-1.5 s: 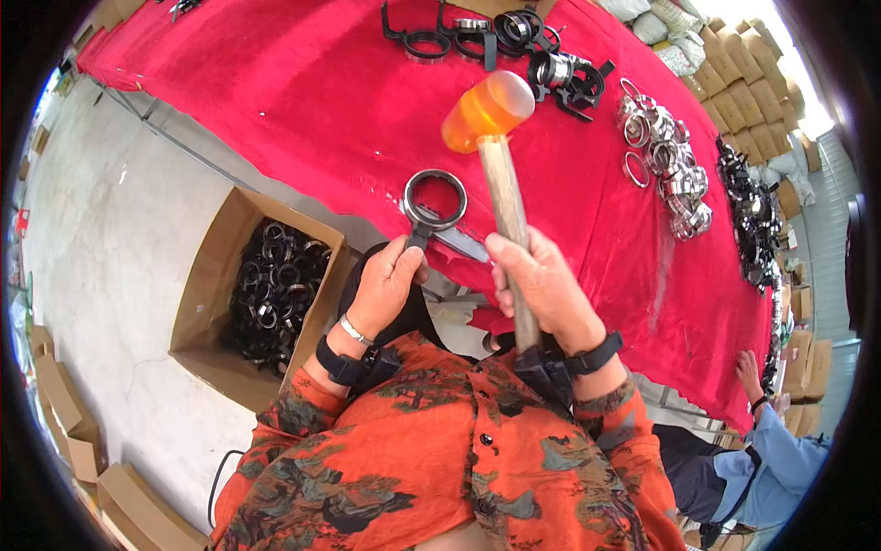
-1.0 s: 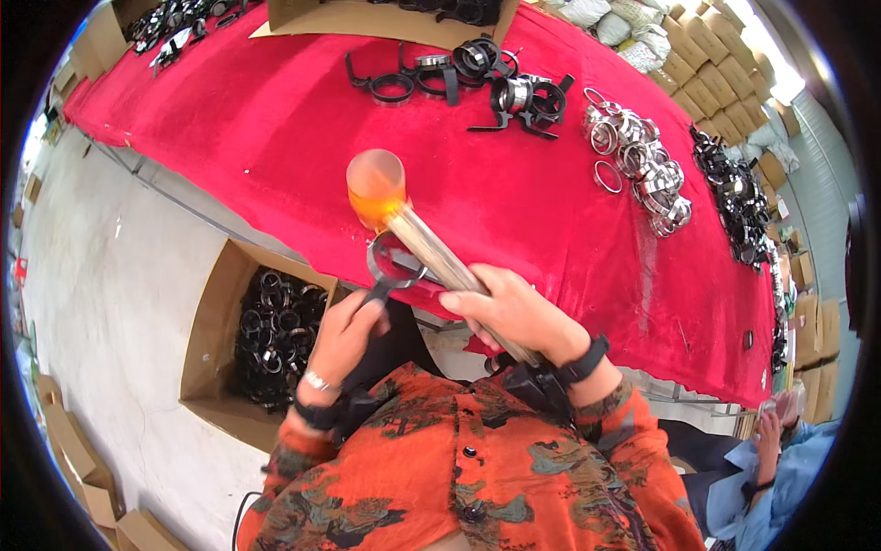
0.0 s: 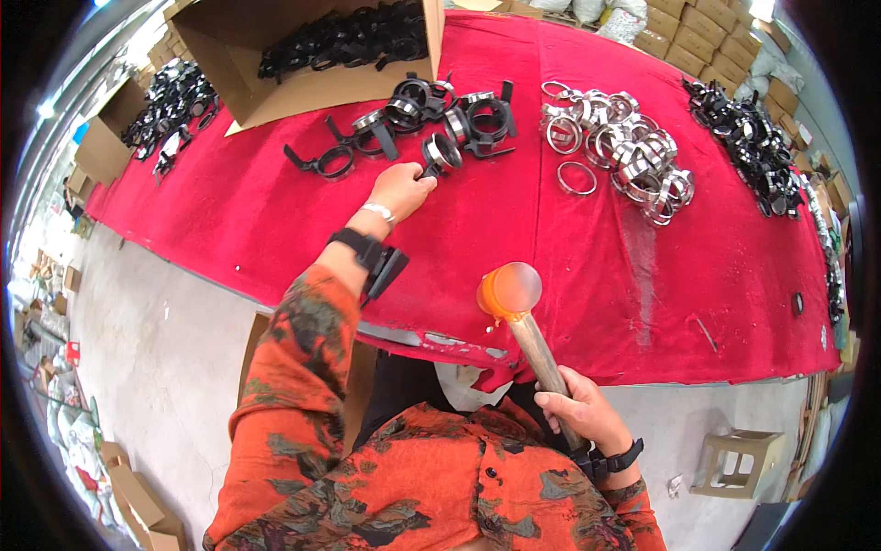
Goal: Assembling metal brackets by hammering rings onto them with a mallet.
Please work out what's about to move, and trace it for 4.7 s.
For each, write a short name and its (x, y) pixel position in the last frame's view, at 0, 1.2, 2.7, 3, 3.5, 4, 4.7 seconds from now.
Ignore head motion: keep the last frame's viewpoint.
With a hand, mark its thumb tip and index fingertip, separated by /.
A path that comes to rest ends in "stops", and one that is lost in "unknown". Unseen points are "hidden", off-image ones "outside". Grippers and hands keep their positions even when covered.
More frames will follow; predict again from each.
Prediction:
orange-headed mallet with wooden handle: (526, 331) (461, 324) (445, 269) (476, 310) (437, 312) (374, 244) (394, 254)
black bracket with steel ring: (440, 154) (384, 300) stops
left hand: (427, 183)/(415, 183) (378, 339)/(386, 346) (376, 340)/(382, 351) (373, 334)/(381, 345) (375, 334)/(384, 344) (383, 336)/(382, 344) (383, 338)/(379, 348)
right hand: (538, 398)/(539, 390) (465, 404)/(489, 383) (462, 339)/(481, 346) (481, 377)/(492, 380) (441, 401)/(468, 380) (389, 347)/(424, 333) (419, 325)/(453, 318)

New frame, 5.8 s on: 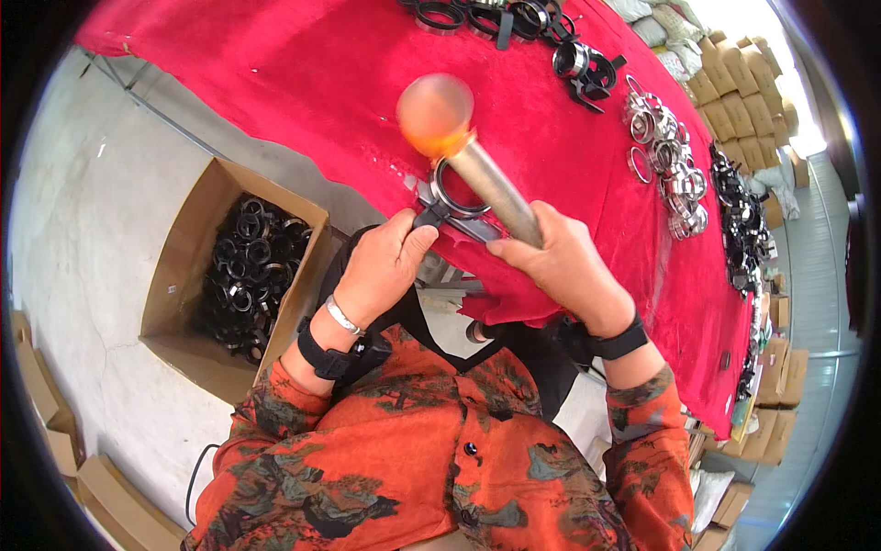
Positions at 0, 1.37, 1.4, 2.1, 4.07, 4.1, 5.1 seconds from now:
orange-headed mallet with wooden handle: (468, 163) (559, 268) (536, 272) (587, 173) (580, 266) (580, 268) (532, 292)
black bracket with steel ring: (460, 190) (442, 182) (441, 180) (440, 180) (473, 215) (475, 214) hidden
black bracket with steel ring: (439, 15) (439, 15) (439, 15) (439, 15) (439, 15) (439, 15) (415, 0)
left hand: (434, 227)/(412, 237) (416, 223)/(405, 240) (416, 223)/(406, 239) (419, 223)/(404, 243) (431, 256)/(426, 236) (431, 256)/(427, 236) (444, 29)/(428, 2)
right hand: (497, 243)/(526, 229) (515, 343)/(541, 331) (513, 342)/(539, 331) (560, 265)/(559, 268) (562, 329)/(557, 329) (560, 332)/(556, 330) (538, 362)/(516, 351)

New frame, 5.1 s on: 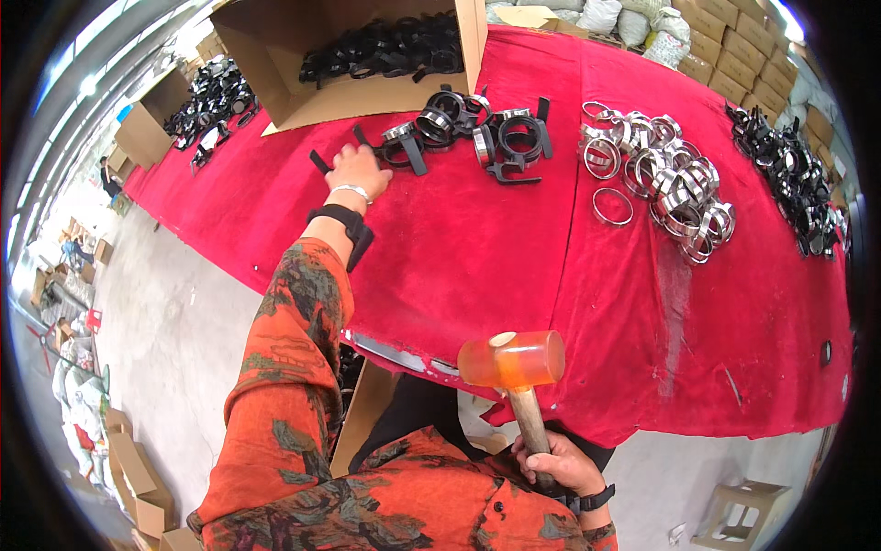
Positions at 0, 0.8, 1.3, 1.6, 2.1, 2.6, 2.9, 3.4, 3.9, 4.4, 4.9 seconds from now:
orange-headed mallet with wooden handle: (522, 393) (531, 383) (504, 383) (483, 345) (457, 330) (382, 319) (393, 250) (434, 291) (462, 338) (407, 332) (391, 258)
black bracket with steel ring: (350, 163) (420, 211) (377, 312) (383, 322) (381, 322) (383, 325) (382, 322) (385, 321) (383, 318) (378, 320) (377, 323)
left hand: (387, 173)/(367, 154) (397, 241)/(396, 213) (357, 337)/(364, 352) (368, 352)/(380, 364) (375, 352)/(386, 365) stops
right hand: (527, 462)/(515, 451) (531, 454)/(515, 439) (509, 458)/(515, 435) (472, 454)/(495, 406) (441, 445)/(465, 418) (406, 395)/(437, 383) (408, 363)/(438, 365) (442, 372)/(464, 378) (462, 412)/(473, 415) (414, 422)/(455, 402) (399, 359)/(442, 347)

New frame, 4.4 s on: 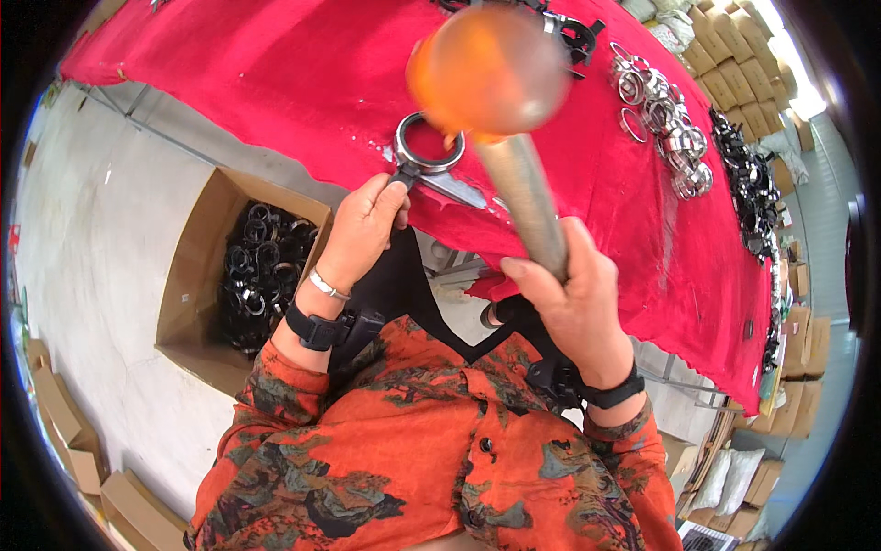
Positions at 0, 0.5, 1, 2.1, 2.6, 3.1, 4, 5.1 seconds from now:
orange-headed mallet with wooden handle: (507, 152) (505, 70) (494, 108) (527, 140) (542, 184) (537, 191) (562, 231) (500, 290)
black bracket with steel ring: (427, 145) (435, 147) (434, 149) (434, 153) (431, 148) (432, 148) (430, 177) hidden
left hand: (398, 184)/(403, 205) (409, 185)/(407, 210) (411, 186)/(408, 210) (407, 192)/(407, 214) (405, 192)/(409, 216) (411, 192)/(415, 211) (400, 229)/(387, 206) (565, 8)/outside
right hand: (500, 264)/(541, 245) (485, 184)/(525, 183) (504, 174)/(534, 190) (524, 217)/(525, 235) (531, 279)/(534, 281) (506, 272)/(537, 258) (546, 296)/(547, 300) (526, 342)/(501, 316)

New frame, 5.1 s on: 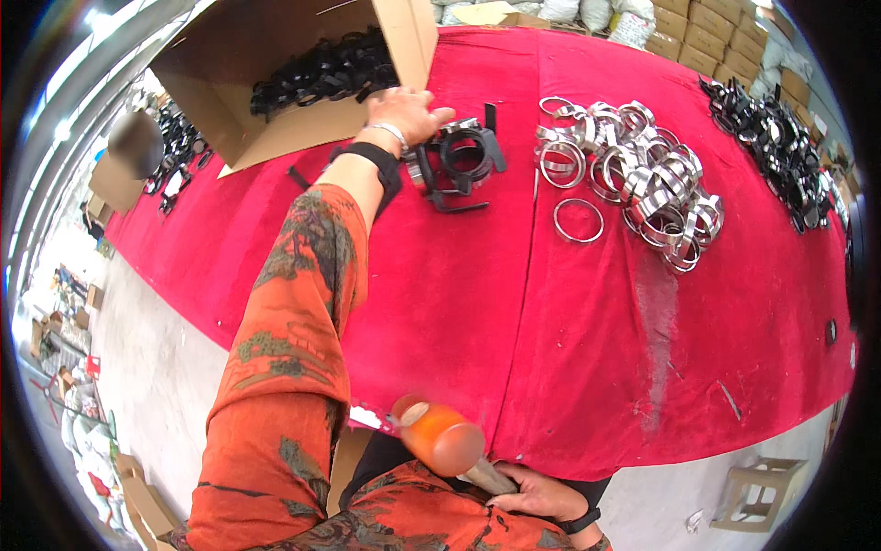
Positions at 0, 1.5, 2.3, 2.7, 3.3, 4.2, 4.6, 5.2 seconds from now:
orange-headed mallet with wooden handle: (465, 457) (432, 456) (446, 451) (462, 430) (455, 415) (428, 404) (311, 389) (375, 342)
black bracket with steel ring: hidden hidden (307, 175) (284, 169) (348, 366) (354, 371) (355, 371) (355, 382)
left hand: (451, 113)/(427, 103) (482, 116)/(465, 109) (308, 194)/(307, 195) (289, 206)/(301, 191) (356, 425)/(368, 411) (339, 406)/(357, 417) (346, 408)/(359, 421) (337, 417)/(355, 429)
right hand: (485, 506)/(476, 476) (480, 501)/(471, 478) (477, 495)/(468, 471) (479, 485)/(475, 476) (468, 486)/(474, 475) (434, 505)/(453, 492) (359, 483)/(381, 461) (400, 425)/(433, 427)

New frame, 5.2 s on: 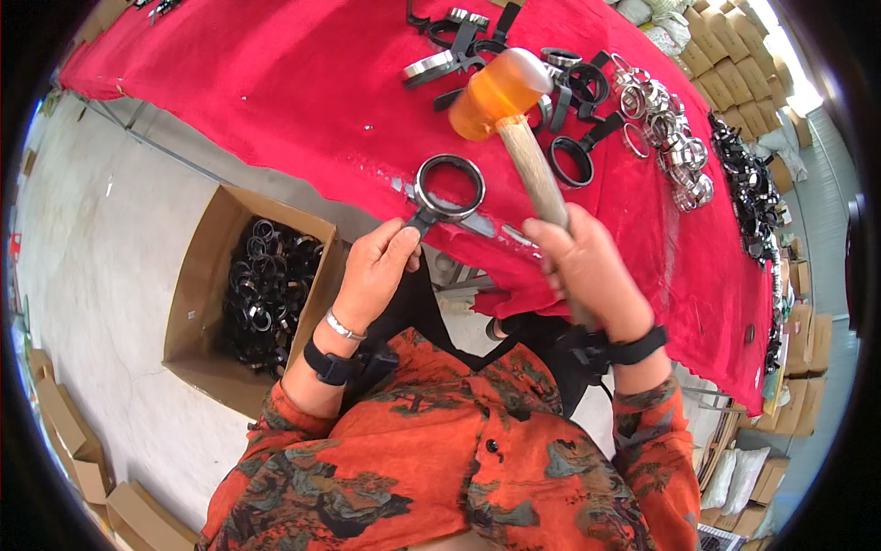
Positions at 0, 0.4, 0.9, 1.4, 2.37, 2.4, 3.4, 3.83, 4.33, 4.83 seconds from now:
orange-headed mallet with wooden handle: (520, 145) (540, 156) (570, 203) (579, 207) (502, 162) (499, 158) (535, 245) (518, 250) (498, 130) (557, 208)
black bracket with steel ring: (447, 190) (445, 190) (439, 184) (438, 179) (449, 196) (444, 197) (451, 187) (447, 179) (468, 192) (443, 181)
left hand: (412, 229)/(414, 254) (409, 227)/(412, 252) (407, 223)/(413, 250) (411, 223)/(416, 249) (411, 233)/(409, 261) (409, 233)/(408, 261) (425, 228)/(430, 254) (429, 225)/(435, 250) (438, 230)/(434, 254) (414, 236)/(400, 237)
right hand: (526, 233)/(543, 245) (544, 231)/(557, 246) (561, 291)/(559, 296) (545, 312)/(569, 294) (524, 252)/(557, 241) (527, 252)/(560, 240) (527, 323)/(549, 312) (522, 309)/(552, 299) (521, 232)/(557, 220) (557, 288)/(570, 293)

